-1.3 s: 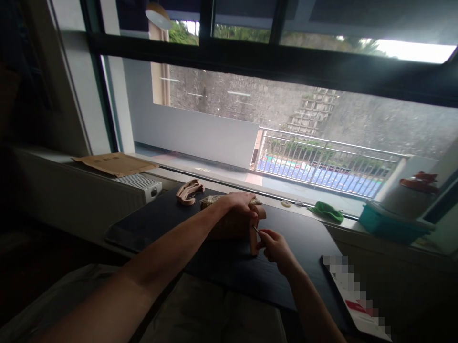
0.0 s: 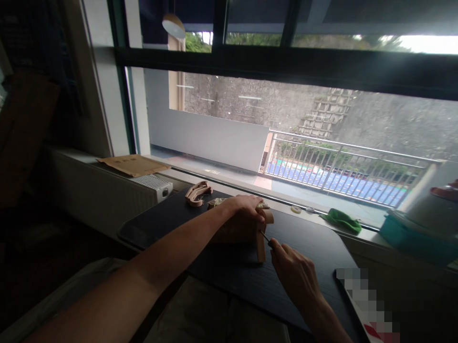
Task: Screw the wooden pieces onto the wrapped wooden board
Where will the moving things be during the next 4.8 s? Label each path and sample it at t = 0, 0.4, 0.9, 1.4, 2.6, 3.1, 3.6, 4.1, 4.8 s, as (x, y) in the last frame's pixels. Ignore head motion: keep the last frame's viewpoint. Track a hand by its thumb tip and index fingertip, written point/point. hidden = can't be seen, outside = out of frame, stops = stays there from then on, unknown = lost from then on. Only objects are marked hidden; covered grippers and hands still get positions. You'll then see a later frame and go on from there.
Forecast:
right hand: (277, 253)/(271, 241) (280, 252)/(268, 239) (281, 250)/(269, 245) (271, 244)/(271, 238) (274, 242)/(273, 243) (271, 247)/(269, 241) (281, 250)/(268, 240) (277, 246)/(273, 238) (281, 249)/(274, 236)

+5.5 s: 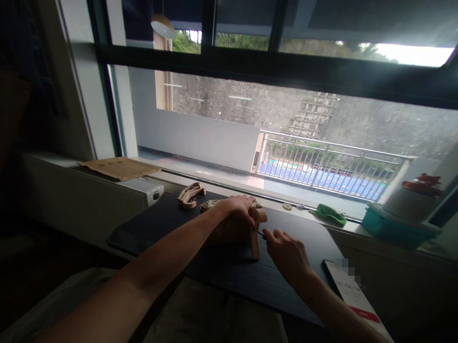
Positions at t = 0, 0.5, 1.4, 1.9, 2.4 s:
small black-handled screwdriver: (264, 236) (263, 238) (265, 242) (278, 239) (280, 242)
curved wooden hook: (255, 236) (255, 236) (253, 236) (259, 215) (262, 219)
left hand: (253, 227)/(254, 206) (253, 227)/(255, 206) (248, 225)/(255, 207) (251, 213)/(258, 195) (255, 214)/(262, 198)
right hand: (271, 241)/(264, 235) (264, 239)/(265, 247) (270, 236)/(264, 249) (272, 238)/(272, 238) (271, 239)/(267, 244)

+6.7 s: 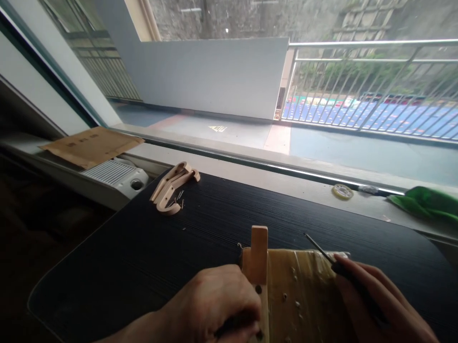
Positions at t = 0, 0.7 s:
left hand: (249, 321)/(260, 336) outside

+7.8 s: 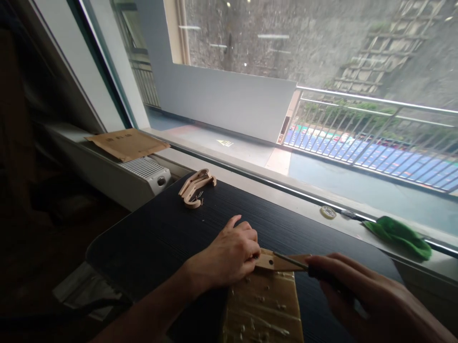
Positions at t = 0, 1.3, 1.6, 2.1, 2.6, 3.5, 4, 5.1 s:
small black-handled screwdriver: hidden (269, 254) (269, 254) (256, 251) (256, 248) (256, 246) (259, 244) (259, 243)
curved wooden hook: (273, 262) (266, 263) (266, 263) (265, 262) (263, 258) (262, 259) (264, 259) (266, 259)
left hand: (256, 258)/(254, 265) (255, 258)/(257, 265) (255, 257)/(255, 265) (248, 253)/(254, 254) (253, 267)/(257, 247) (256, 260)/(252, 258) stops

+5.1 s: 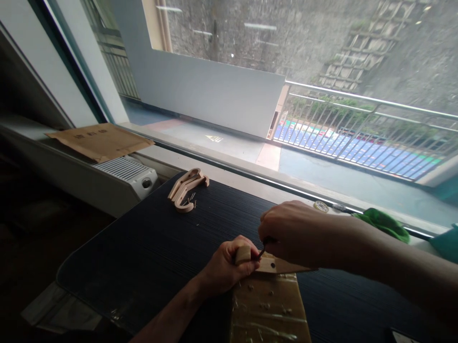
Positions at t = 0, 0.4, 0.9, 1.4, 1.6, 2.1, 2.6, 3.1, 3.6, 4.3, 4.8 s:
left hand: (261, 266)/(256, 262) (261, 266)/(253, 266) (260, 266)/(255, 264) (260, 266)/(254, 266) (259, 266)/(254, 266) (259, 265)/(251, 266) (260, 265)/(254, 266) (255, 275)/(252, 263) (254, 276)/(254, 261) (259, 271)/(254, 265) (258, 269)/(253, 265)
right hand: (277, 245)/(282, 255) (277, 252)/(279, 259) (278, 252)/(278, 260) (279, 250)/(279, 257) (270, 243)/(280, 253) (270, 246)/(279, 254) (275, 242)/(282, 253) (278, 248)/(285, 257) (279, 248)/(284, 256) (280, 258)/(284, 268) (281, 259)/(277, 268)

